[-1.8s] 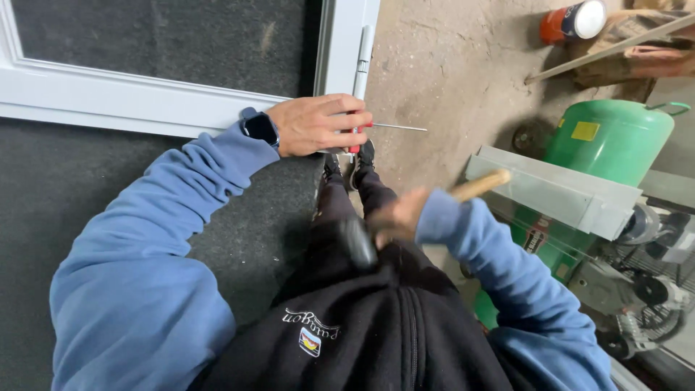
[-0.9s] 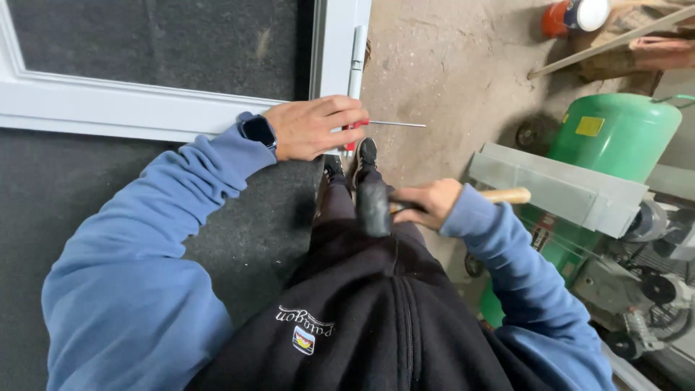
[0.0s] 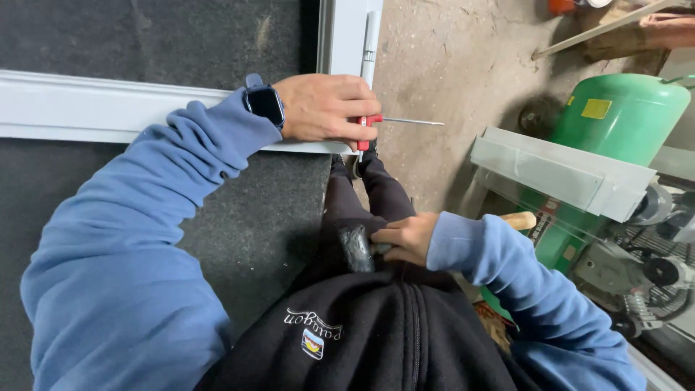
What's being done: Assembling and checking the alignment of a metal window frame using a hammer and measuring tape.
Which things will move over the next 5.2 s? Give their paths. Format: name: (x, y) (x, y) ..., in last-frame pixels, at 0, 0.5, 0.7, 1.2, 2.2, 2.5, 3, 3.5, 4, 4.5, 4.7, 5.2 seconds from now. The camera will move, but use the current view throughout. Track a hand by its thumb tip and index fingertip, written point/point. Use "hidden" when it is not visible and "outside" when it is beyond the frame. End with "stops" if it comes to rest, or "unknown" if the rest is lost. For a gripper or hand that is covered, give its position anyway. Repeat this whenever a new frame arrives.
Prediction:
rubber mallet with wooden handle: (402, 239) (404, 188) (399, 184) (399, 239) (395, 225) (394, 151) (385, 232) (476, 218) (270, 183) (235, 249) (212, 288) (264, 25)
red T-handle hex key: (371, 121) (376, 103) (375, 100) (369, 109) (365, 101) (369, 81) (368, 103) (376, 130) (176, 265) (187, 266) stops
white metal window frame with hinges: (190, 65) (190, 65) (190, 65) (190, 65) (190, 65) (190, 65) (190, 65) (190, 65) (190, 65) (190, 65) hidden outside
left hand: (352, 128)/(372, 128) (351, 125)/(371, 126) (351, 124)/(371, 123) (348, 116)/(369, 115) (347, 110)/(372, 105) (343, 106)/(368, 104) (345, 107)/(363, 102) (349, 148)/(365, 149) (205, 258)/(188, 263) (303, 201)/(269, 212) (302, 191)/(274, 200) (294, 113)/(298, 145)
right hand: (390, 264)/(376, 242) (398, 223)/(386, 204) (402, 233)/(392, 225) (398, 233)/(387, 216) (391, 232)/(386, 217) (396, 233)/(389, 216) (389, 232)/(384, 215) (455, 215)/(449, 189) (280, 159)/(258, 129) (245, 186)/(206, 176) (265, 97)/(228, 85) unknown

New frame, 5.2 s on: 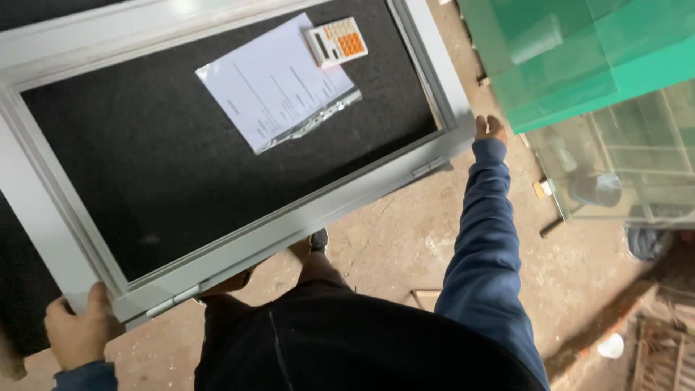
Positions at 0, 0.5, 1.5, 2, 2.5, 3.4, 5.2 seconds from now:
white metal window frame with hinges: (239, 141) (259, 141) (246, 144) (248, 136) (246, 135) (253, 127) outside
left hand: (99, 292)/(73, 308) (85, 310)/(52, 327) (71, 345)/(75, 326) (87, 320)/(108, 314) unknown
right hand: (478, 118)/(485, 119) (463, 107)/(460, 113) (472, 107)/(460, 109) (465, 121)/(460, 119) (440, 106)/(469, 105) (444, 105)/(474, 99) unknown

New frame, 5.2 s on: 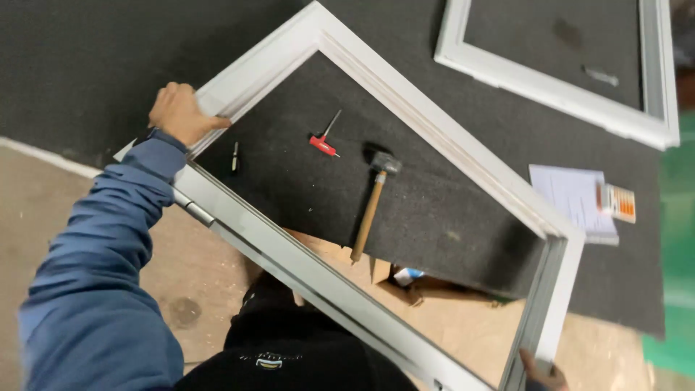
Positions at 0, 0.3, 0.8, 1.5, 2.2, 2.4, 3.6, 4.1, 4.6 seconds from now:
white metal window frame with hinges: (369, 206) (342, 187) (288, 142) (304, 149) (309, 152) (307, 150) (263, 70) (265, 116) (246, 163)
left hand: (230, 126)/(193, 102) (227, 69)/(202, 43) (232, 21)/outside (218, 158)/(231, 161) (232, 176)/(241, 185) (208, 141)/(238, 129) (193, 81)/(217, 74) (146, 187)/(159, 175) (158, 224)/(203, 216)

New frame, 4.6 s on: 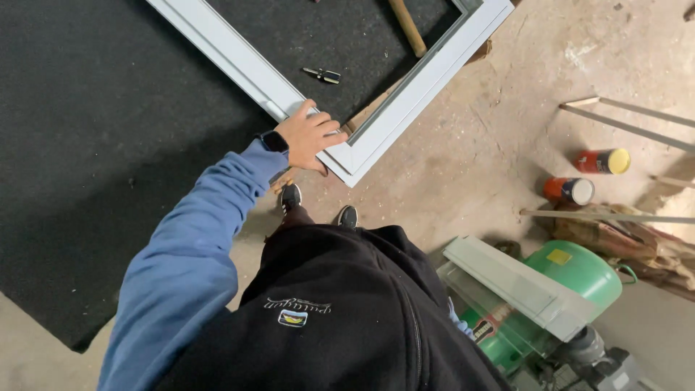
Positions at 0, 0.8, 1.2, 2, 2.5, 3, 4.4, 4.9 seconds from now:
white metal window frame with hinges: (326, 49) outside (280, 47) stops
yellow tape measure: hidden (399, 250) (365, 217) (366, 223) (380, 230) stops
left hand: (326, 172)/(346, 128) (291, 169)/(312, 138) (299, 172)/(321, 136) (322, 177)/(324, 170) (322, 177)/(334, 162) (328, 171)/(335, 162) (334, 166)/(340, 164) (334, 167)/(340, 163)
right hand: outside/(410, 368) (405, 241)/(399, 234) (385, 205)/(374, 199) (352, 220)/(354, 208) (375, 218)/(377, 217) stops

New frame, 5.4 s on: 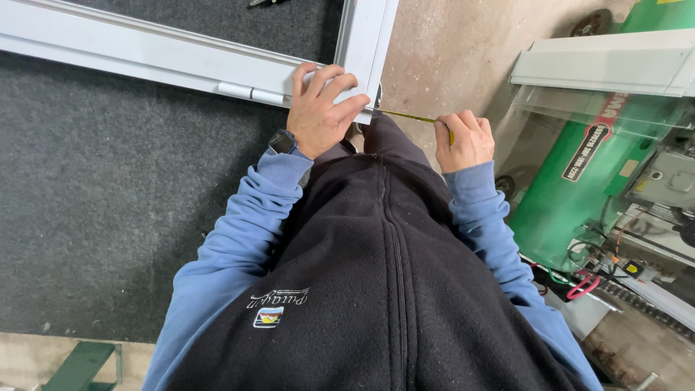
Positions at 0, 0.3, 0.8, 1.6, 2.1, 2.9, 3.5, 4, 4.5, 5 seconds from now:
yellow tape measure: (452, 135) (446, 101) (473, 122) (289, 318) outside outside outside outside outside outside
left hand: (360, 107)/(364, 101) (342, 86)/(346, 80) (326, 131)/(323, 115) (256, 333)/(267, 325) outside outside outside outside outside outside
right hand: (439, 123)/(440, 120) (431, 94)/(431, 90) (457, 113)/(455, 109) (288, 307)/(279, 292) (193, 374)/(180, 364) outside outside outside outside outside

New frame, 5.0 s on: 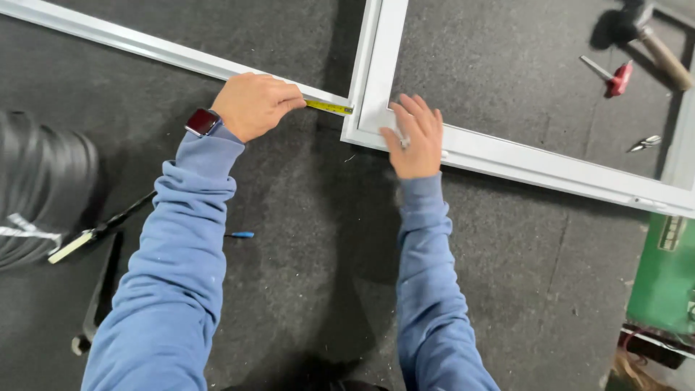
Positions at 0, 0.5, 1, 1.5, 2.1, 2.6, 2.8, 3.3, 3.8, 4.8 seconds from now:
yellow tape measure: (277, 103) (300, 105) (299, 108) (300, 109) (301, 110) (301, 107) (305, 105) (343, 163) (479, 372) hidden
left hand: (302, 105)/(299, 103) (314, 109)/(308, 106) (315, 109)/(304, 109) (315, 111)/(305, 111) (315, 112)/(308, 110) (315, 109)/(307, 107) (315, 110)/(308, 108) (356, 169)/(354, 164) (484, 380)/(486, 372) (568, 321)/(561, 320)
right hand: (387, 130)/(397, 108) (370, 124)/(373, 103) (361, 116)/(362, 110) (361, 118)/(362, 111) (361, 118)/(362, 112) (362, 116)/(363, 110) (365, 114)/(367, 108) (377, 125)/(390, 102) outside outside

